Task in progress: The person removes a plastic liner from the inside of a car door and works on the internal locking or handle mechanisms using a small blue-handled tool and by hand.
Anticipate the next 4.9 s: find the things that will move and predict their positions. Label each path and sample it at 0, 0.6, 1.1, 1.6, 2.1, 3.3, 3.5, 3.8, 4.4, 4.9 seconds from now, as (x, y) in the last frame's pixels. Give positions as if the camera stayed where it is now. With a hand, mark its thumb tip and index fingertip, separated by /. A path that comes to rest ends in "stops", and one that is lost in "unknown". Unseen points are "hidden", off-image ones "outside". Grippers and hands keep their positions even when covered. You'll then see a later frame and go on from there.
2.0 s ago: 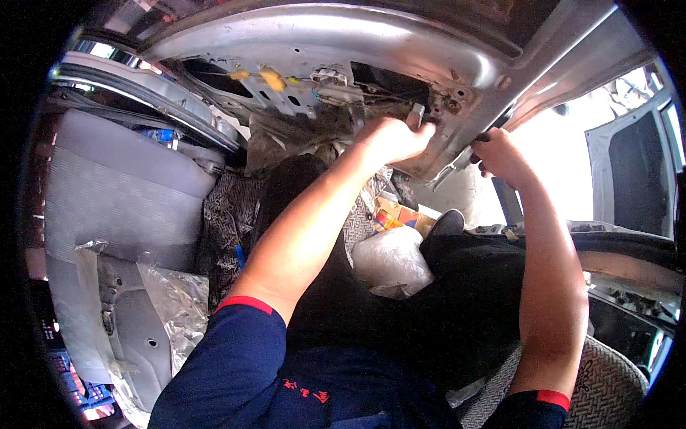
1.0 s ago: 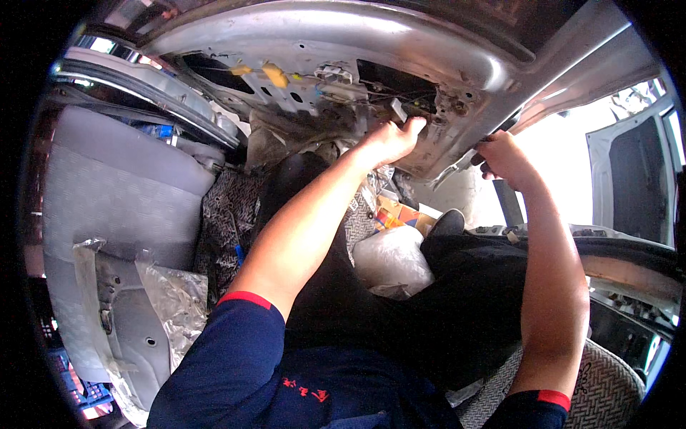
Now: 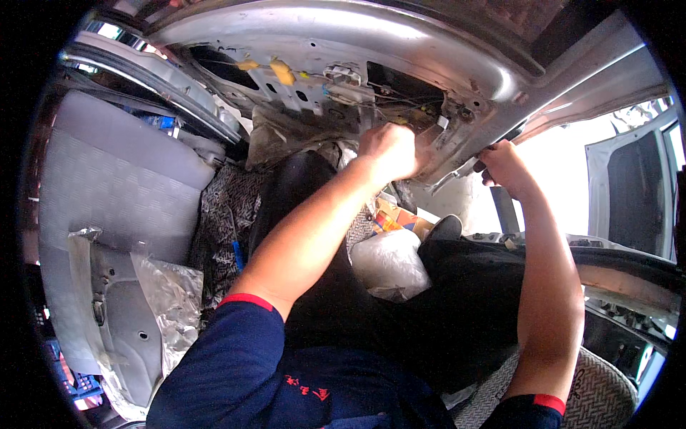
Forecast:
left hand: (428, 154)/(402, 146) (372, 104)/(383, 98) (382, 93)/(393, 91) (383, 94)/(390, 92) (384, 92)/(390, 88) (383, 94)/(392, 93) (381, 95)/(384, 94) (381, 89)/(379, 90) (332, 86)/(334, 84) (239, 125)/(251, 119)
right hand: (476, 157)/(475, 163) (477, 157)/(475, 163) (480, 154)/(479, 162) (485, 155)/(484, 161) (484, 156)/(483, 161) (491, 146)/(487, 149) (489, 147)/(485, 150) (492, 150)/(486, 153) (385, 163)/(390, 123) (374, 188)/(374, 182)

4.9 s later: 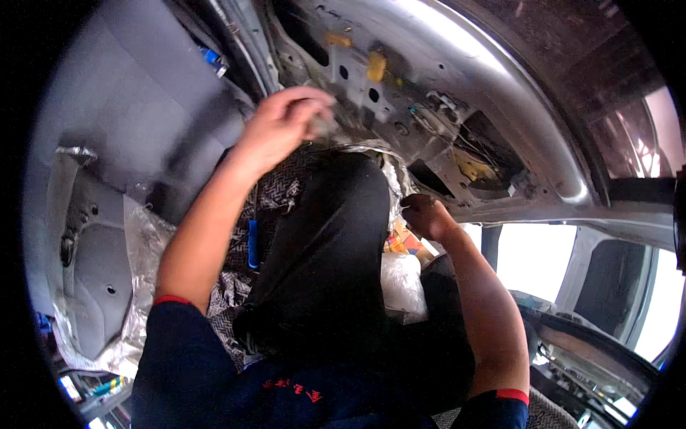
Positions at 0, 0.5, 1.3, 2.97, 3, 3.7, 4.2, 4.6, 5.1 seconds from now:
left hand: (318, 103)/(330, 102) (236, 183)/(245, 181) (374, 159)/(385, 162) (635, 315)/(637, 298) (636, 308)/(639, 290) (647, 284)/(649, 247) (654, 257)/(651, 227) (653, 254)/(651, 229) (626, 348)/(626, 333)
right hand: (405, 211)/(404, 204) (397, 151)/(389, 163) (440, 148)/(423, 157) (375, 403)/(394, 398) (377, 405)/(395, 400) outside outside outside outside

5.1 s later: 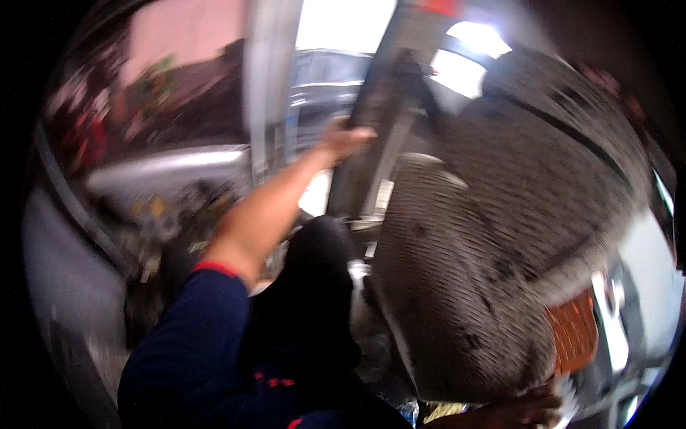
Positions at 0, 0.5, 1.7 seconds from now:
left hand: (371, 136)/(369, 137) (316, 170)/(319, 156) unknown
right hand: (541, 350)/(548, 339) (354, 264)/(354, 248) (179, 239)/(175, 242)

